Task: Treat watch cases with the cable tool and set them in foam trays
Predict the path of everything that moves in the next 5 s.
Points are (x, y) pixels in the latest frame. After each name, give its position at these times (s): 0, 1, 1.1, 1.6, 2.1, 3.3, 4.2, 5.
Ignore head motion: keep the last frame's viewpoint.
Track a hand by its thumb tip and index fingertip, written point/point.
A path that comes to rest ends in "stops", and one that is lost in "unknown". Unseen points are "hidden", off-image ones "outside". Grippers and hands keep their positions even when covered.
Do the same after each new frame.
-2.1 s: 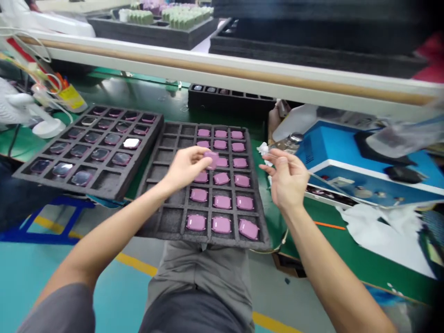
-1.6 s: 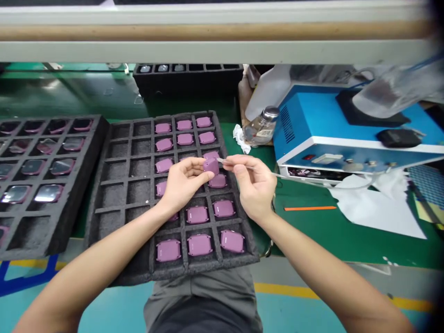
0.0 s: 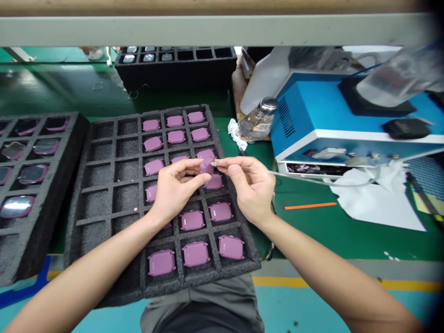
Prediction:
purple watch case: (207, 166) (203, 164) (205, 165) (205, 166) (205, 165) (131, 265) (156, 255) (156, 255)
purple watch case: (17, 206) (17, 206) (17, 206) (17, 206) (17, 206) (17, 206) (17, 206) (44, 186)
metal-tipped cable tool: (219, 165) (226, 159) (226, 159) (223, 162) (223, 161) (228, 171) (223, 164) (230, 160)
left hand: (215, 177)/(205, 164) (215, 173)/(204, 159) (216, 173)/(205, 159) (218, 175)/(206, 161) (217, 176)/(206, 162) (119, 273)/(134, 264) (63, 255)/(63, 238) (41, 196)/(53, 184)
right hand: (231, 166)/(225, 163) (235, 160)/(227, 159) (235, 160)/(227, 160) (234, 162)/(227, 160) (234, 162)/(227, 160) (240, 167)/(238, 167) (232, 155)/(232, 158) (244, 155)/(243, 155)

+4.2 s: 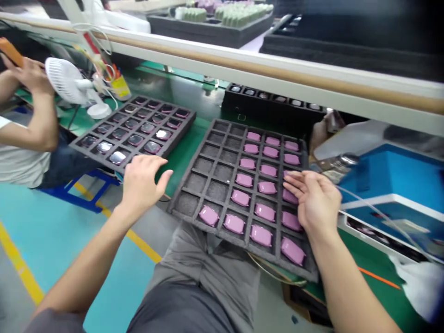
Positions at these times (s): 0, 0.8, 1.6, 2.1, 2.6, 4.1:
purple watch case: (152, 147) (171, 136) (285, 165) (288, 166) stops
metal-tipped cable tool: (293, 176) (302, 175) (307, 170) (305, 170) (304, 170) (309, 168)
left hand: (172, 175)/(170, 167) (174, 139)/(176, 137) (287, 169)/(278, 162) (290, 173)/(278, 167) (290, 174)/(278, 167) (293, 173)/(280, 164)
right hand: (307, 171)/(302, 176) (320, 175)/(316, 176) (317, 173)/(309, 172) (314, 173)/(309, 171) (313, 172)/(308, 171) (316, 168)/(308, 167)

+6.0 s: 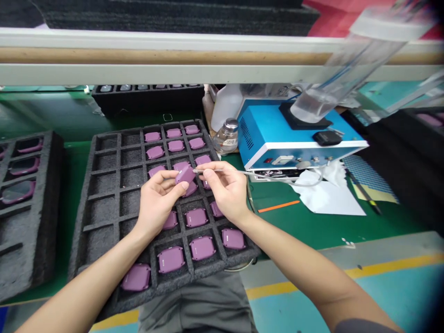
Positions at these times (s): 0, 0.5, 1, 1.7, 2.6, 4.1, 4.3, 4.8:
purple watch case: (185, 175) (181, 180) (133, 238) (187, 182) (187, 183) (188, 176) stops
metal-tipped cable tool: (201, 170) (199, 175) (201, 181) (197, 179) (195, 179) (199, 174) stops
left hand: (192, 184)/(181, 177) (188, 183)/(178, 175) (135, 241)/(130, 231) (196, 188)/(190, 172) (196, 189)/(191, 172) (197, 183)/(186, 166) stops
right hand: (205, 170)/(201, 169) (204, 173)/(202, 171) (208, 179)/(208, 178) (203, 182)/(199, 179) (202, 182)/(199, 178) (202, 175)/(196, 175) stops

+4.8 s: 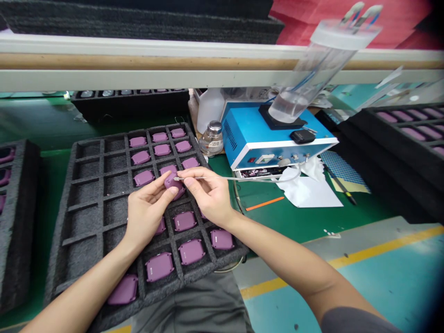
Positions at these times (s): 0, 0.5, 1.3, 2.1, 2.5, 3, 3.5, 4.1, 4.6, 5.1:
purple watch case: (173, 181) (172, 181) (172, 181) (170, 181) (126, 254) (114, 249) stops
purple watch case: (1, 203) (1, 203) (1, 203) (1, 203) (1, 203) (9, 217) (112, 178) (180, 182) stops
metal-tipped cable tool: (182, 179) (183, 178) (183, 179) (182, 179) (181, 190) (184, 195) (186, 193) (182, 182) stops
left hand: (182, 187)/(172, 170) (182, 188)/(171, 171) (182, 187)/(172, 171) (176, 187)/(171, 170) (124, 251)/(139, 239) outside/(8, 229) (82, 193)/(85, 188) (182, 191)/(174, 182) stops
right hand: (185, 179)/(180, 179) (185, 179)/(180, 179) (185, 179)/(180, 180) (188, 181)/(184, 181) (186, 189)/(185, 187) (186, 193)/(187, 190) (190, 187)/(191, 185) (188, 184)/(183, 181) stops

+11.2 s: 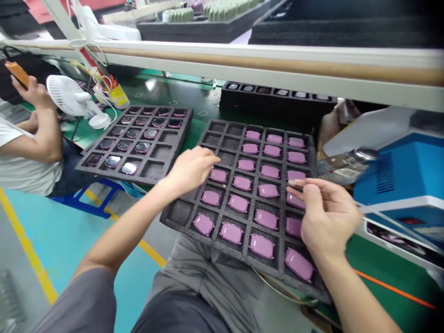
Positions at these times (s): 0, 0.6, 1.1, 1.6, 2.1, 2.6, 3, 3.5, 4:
purple watch case: (173, 124) (184, 116) (296, 173) (294, 174) (294, 175) (292, 174) (293, 170) stops
metal-tipped cable tool: (296, 184) (300, 187) (316, 174) (309, 175) (308, 175) (307, 174) (319, 169) stops
left hand: (210, 161)/(219, 158) (191, 116)/(195, 114) (302, 175)/(292, 167) (301, 180)/(291, 172) (300, 181)/(292, 172) (301, 180)/(291, 171) (299, 175)/(290, 164) stops
right hand: (309, 182)/(304, 183) (324, 181)/(316, 181) (325, 177)/(319, 173) (319, 177)/(313, 173) (319, 178)/(313, 174) (317, 176)/(311, 173) (327, 169)/(313, 168) (324, 170)/(312, 168) (322, 170)/(311, 168)

